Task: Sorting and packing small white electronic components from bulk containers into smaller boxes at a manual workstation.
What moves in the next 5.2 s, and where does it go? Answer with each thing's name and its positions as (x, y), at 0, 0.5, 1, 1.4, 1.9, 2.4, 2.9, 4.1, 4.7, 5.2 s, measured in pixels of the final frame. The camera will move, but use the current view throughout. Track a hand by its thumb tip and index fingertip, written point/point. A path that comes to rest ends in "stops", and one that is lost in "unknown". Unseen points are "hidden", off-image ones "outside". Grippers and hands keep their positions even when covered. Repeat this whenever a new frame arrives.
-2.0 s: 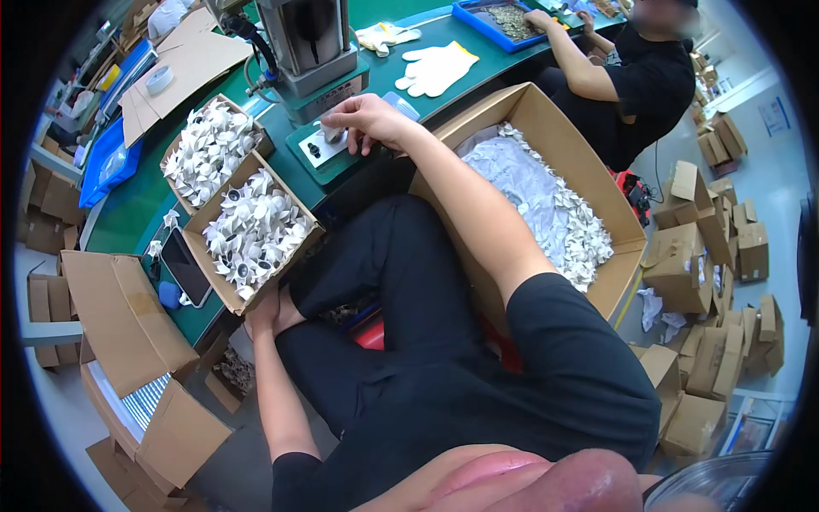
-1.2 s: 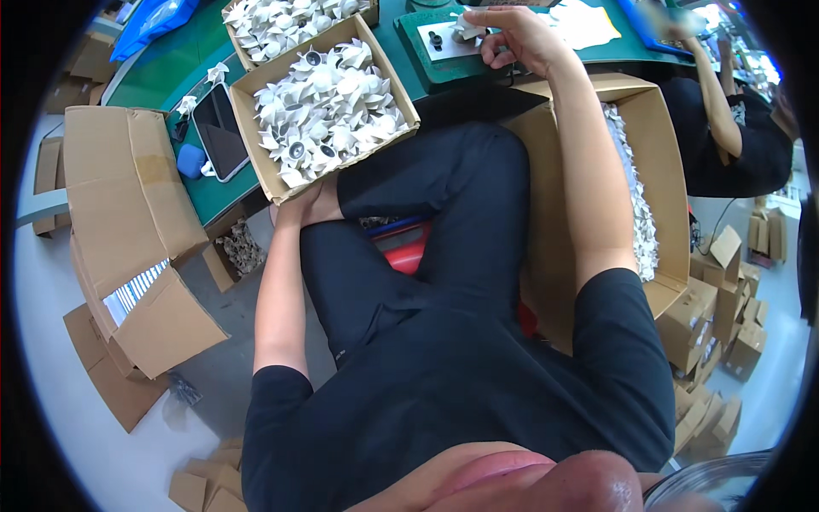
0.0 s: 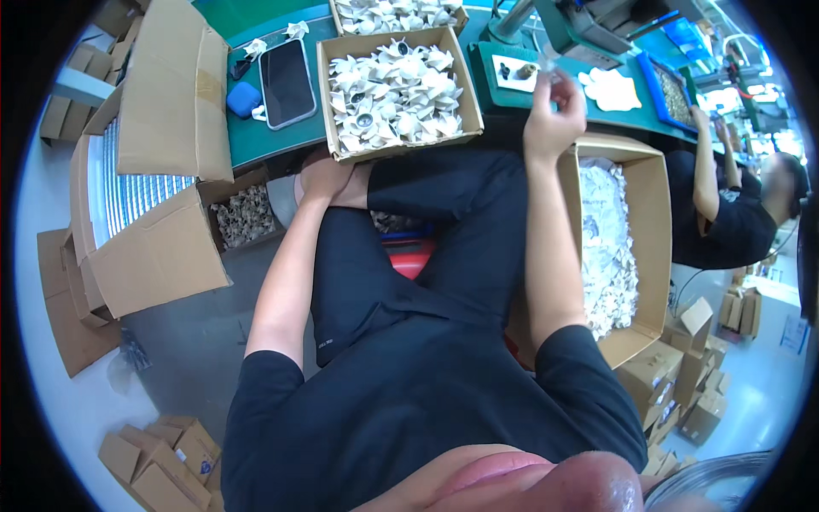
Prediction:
white plastic fan impeller: (548, 61) (486, 97) stops
left hand: (356, 145)/(342, 133) (440, 163)/(453, 157) (400, 229)/(405, 203) (395, 228)/(402, 213) (394, 226)/(399, 218) (224, 458)/(235, 474) (228, 455)/(240, 482) outside outside unknown
right hand: (536, 72)/(548, 68) (523, 101)/(521, 90) (690, 372)/(674, 376) outside/(608, 492) unknown

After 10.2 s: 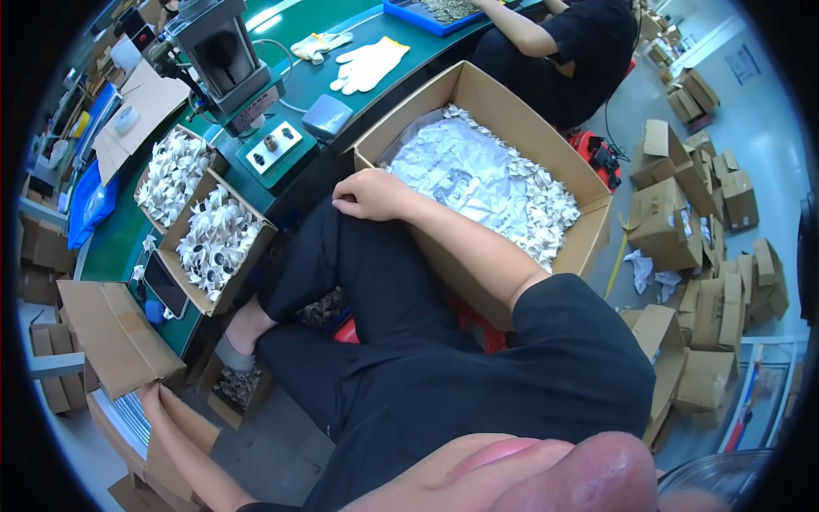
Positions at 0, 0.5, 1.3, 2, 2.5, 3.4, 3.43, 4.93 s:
left hand: (139, 400)/(141, 379) (120, 360)/(122, 338) (133, 348)/(136, 328) (126, 332)/(128, 316) (115, 317)/(116, 305) (114, 467)/(129, 454) (124, 474)/(144, 460) (344, 276)/(348, 298)
right hand: (338, 204)/(339, 200) (338, 172)/(337, 174) (359, 147)/(354, 156) (336, 179)/(338, 178) (336, 197)/(335, 196) (294, 263)/(285, 260) (283, 279)/(269, 276) (310, 128)/(305, 117)

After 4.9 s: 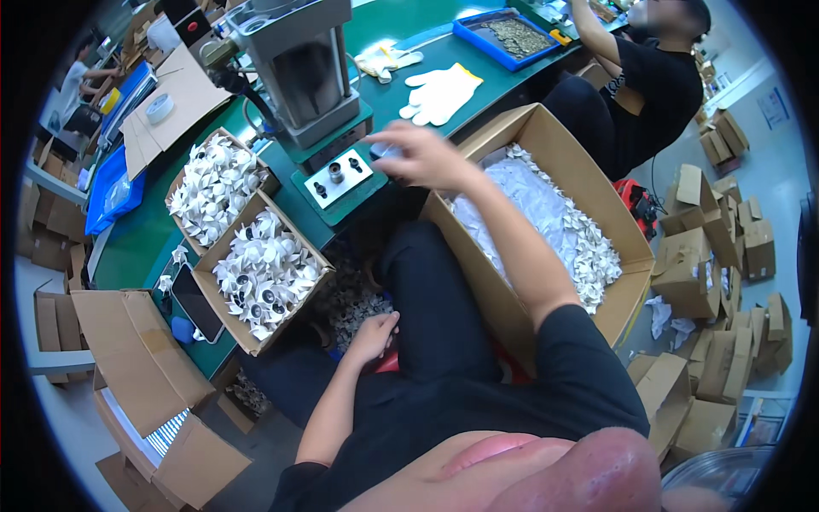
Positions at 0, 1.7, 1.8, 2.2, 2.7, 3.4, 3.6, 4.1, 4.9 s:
white plastic fan impeller: hidden (575, 237) (560, 232) (420, 155) (354, 158) (336, 175) (343, 171) (358, 162) hidden
left hand: (395, 312)/(394, 332) (398, 322)/(391, 333) (398, 321)/(391, 332) (396, 320)/(390, 331) (396, 319)/(392, 328) (400, 322)/(393, 334) (397, 322)/(392, 333) (398, 319)/(394, 330) (344, 302)/(365, 320)
right hand: (390, 159)/(384, 143) (579, 240)/(580, 235) (562, 229)/(561, 224) (419, 162)/(416, 150) (338, 164)/(340, 150) (342, 178)/(331, 168) (343, 177)/(330, 169) (367, 108)/(373, 101) (323, 292)/(315, 260)

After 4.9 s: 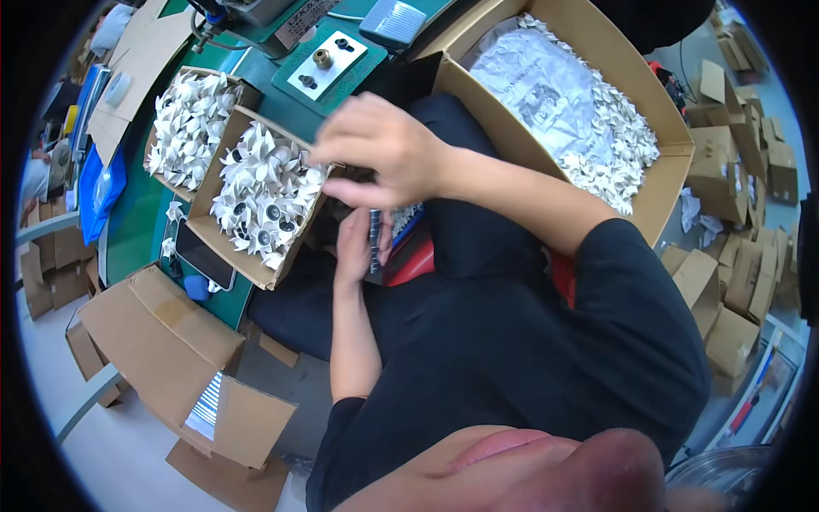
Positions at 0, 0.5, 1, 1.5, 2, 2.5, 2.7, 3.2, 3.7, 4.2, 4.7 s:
stack of metal rings: (375, 242) (385, 223) (400, 213) hidden hidden hidden hidden hidden hidden hidden hidden
white plastic fan impeller: hidden hidden hidden hidden hidden (610, 90) outside (346, 40) (330, 50) (363, 33) (342, 32)
small metal ring: hidden (358, 34) (317, 55) (277, 81) (277, 81) (277, 81) (277, 81) hidden hidden hidden hidden
left hand: (361, 203)/(389, 219) (378, 183)/(402, 205) (400, 183)/(413, 203) (406, 188)/(416, 207) (421, 181)/(427, 202) (427, 187)/(430, 207) (423, 189)/(425, 209) (423, 185)/(426, 205) (427, 187)/(427, 202) (428, 184)/(426, 199) (410, 180)/(422, 200)
right hand: (331, 195)/(313, 159) (338, 51)/(344, 31) (299, 68)/(306, 55) (472, 19)/(478, 22) (602, 124)/(608, 121) (614, 83)/(623, 72) outside (331, 49)/(330, 36) (335, 58)/(311, 51) outside (335, 52)/(331, 21)

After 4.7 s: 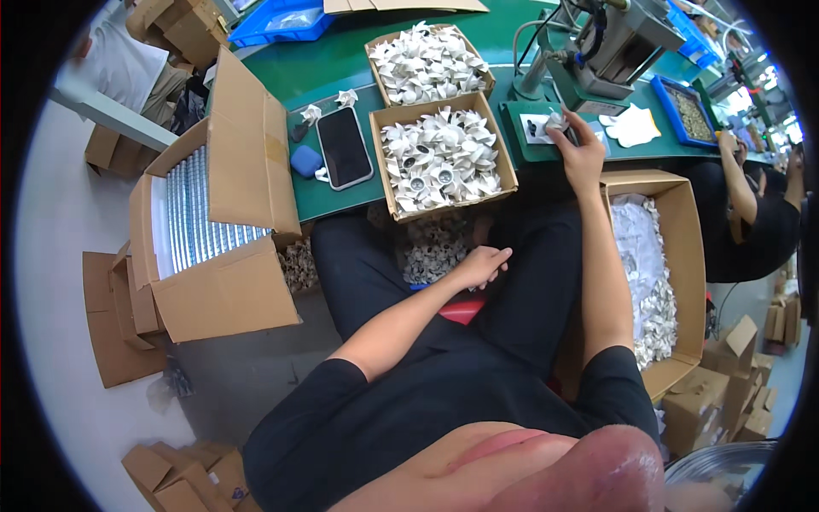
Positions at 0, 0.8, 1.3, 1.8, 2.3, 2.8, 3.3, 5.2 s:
white plastic fan impeller: hidden hidden hidden hidden hidden hidden (651, 314) (549, 129)
left hand: (509, 250)/(501, 270) (503, 238)/(511, 270) (504, 234)/(512, 263) (499, 232)/(509, 258) (498, 232)/(506, 256) (495, 239)/(499, 260) (490, 237)/(497, 259) (484, 237)/(496, 253)
right hand: (551, 132)/(564, 112) (507, 260)/(503, 247) (548, 124)/(555, 117) (604, 153)/(604, 144) (642, 288)/(650, 286) (638, 325)/(643, 317) (648, 317)/(653, 311) (561, 131)/(563, 119)

